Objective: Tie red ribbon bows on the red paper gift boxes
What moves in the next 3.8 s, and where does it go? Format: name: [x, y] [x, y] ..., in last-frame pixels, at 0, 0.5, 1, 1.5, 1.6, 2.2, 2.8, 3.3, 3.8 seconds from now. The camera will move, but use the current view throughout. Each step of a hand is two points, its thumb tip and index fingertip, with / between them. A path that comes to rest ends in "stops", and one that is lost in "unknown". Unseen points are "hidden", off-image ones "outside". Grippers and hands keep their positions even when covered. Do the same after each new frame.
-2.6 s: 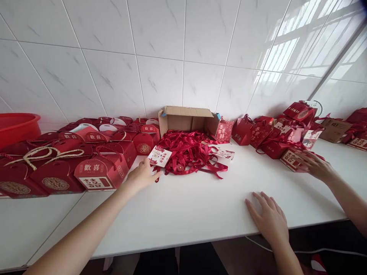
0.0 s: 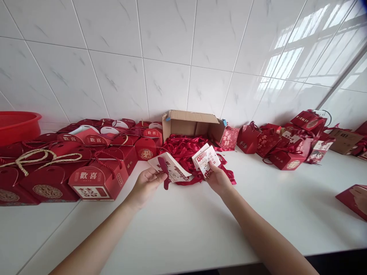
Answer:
white printed card with red tab: [169, 167] [183, 176] [187, 180] [199, 171] [202, 169] [214, 159] stops
white printed card: [206, 160] [199, 178] [189, 192] [204, 173] [206, 170] [220, 153] stops
left hand: [169, 175]/[169, 172] [179, 180]/[176, 168] [184, 187]/[179, 180] [176, 183]/[176, 180] [173, 185]/[174, 184] [178, 179]/[179, 172] [173, 173]/[173, 175] [169, 179]/[174, 171] [184, 184]/[185, 184]
right hand: [209, 161]/[208, 158] [194, 176]/[199, 169] [186, 184]/[188, 178] [223, 142]/[225, 137] [216, 149]/[218, 141] [203, 182]/[205, 178] [214, 163]/[212, 159] [200, 176]/[193, 176] [186, 189]/[184, 186]

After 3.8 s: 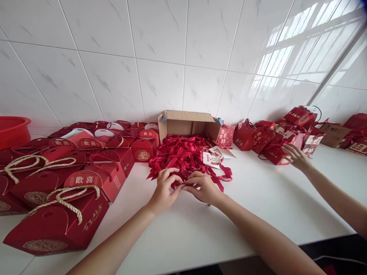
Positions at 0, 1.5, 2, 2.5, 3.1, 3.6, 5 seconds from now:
left hand: [181, 184]/[182, 184] [167, 179]/[170, 174] [168, 178]/[163, 181] [154, 179]/[156, 178] [156, 179]/[158, 175] [155, 171]/[155, 173] [165, 159]/[162, 161]
right hand: [184, 189]/[181, 187] [196, 147]/[195, 146] [210, 143]/[208, 142] unknown

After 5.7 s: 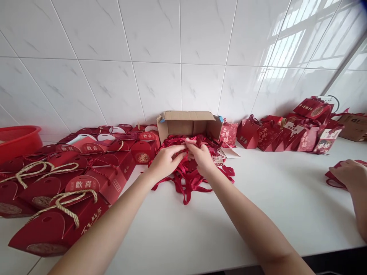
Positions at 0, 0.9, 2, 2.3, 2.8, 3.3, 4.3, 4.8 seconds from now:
bunch of red ribbons: [183, 170] [183, 161] [178, 162] [176, 166] [175, 162] [169, 162] [146, 181] [150, 186]
left hand: [185, 153]/[188, 146] [170, 168]/[170, 167] [172, 173]/[171, 165] [170, 176]/[173, 158] [174, 172]/[181, 172] [162, 172]/[161, 169] [146, 155]/[149, 164] unknown

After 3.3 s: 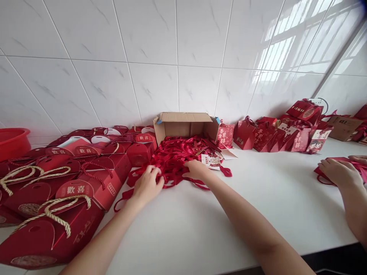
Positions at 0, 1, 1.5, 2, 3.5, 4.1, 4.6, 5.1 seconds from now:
bunch of red ribbons: [166, 164] [143, 185] [148, 190] [162, 187] [149, 241] [138, 246] [141, 245] [142, 242]
long red ribbon: hidden hidden hidden hidden [210, 190] [209, 197] [191, 203] [191, 203]
left hand: [159, 175]/[158, 172] [143, 159]/[146, 167] unknown
right hand: [183, 164]/[183, 161] [180, 174]/[178, 166] [143, 188]/[143, 189] [181, 173]/[173, 159] [209, 225]/[205, 206] [225, 200]/[227, 202] [178, 188]/[167, 177] [174, 165]/[175, 162]

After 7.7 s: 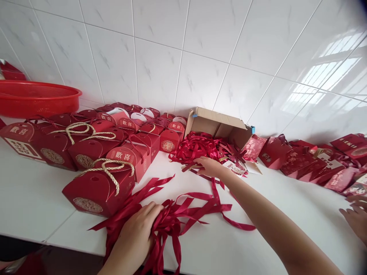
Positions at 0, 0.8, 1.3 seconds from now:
bunch of red ribbons: [161, 222] [162, 223] [162, 230]
dark red strap tab: [189, 168] [181, 182] [179, 181]
left hand: [140, 233]/[163, 208] [142, 233]/[165, 211] [142, 241]/[169, 221]
right hand: [197, 173]/[192, 164] [189, 185]/[186, 181] [196, 180]/[183, 168]

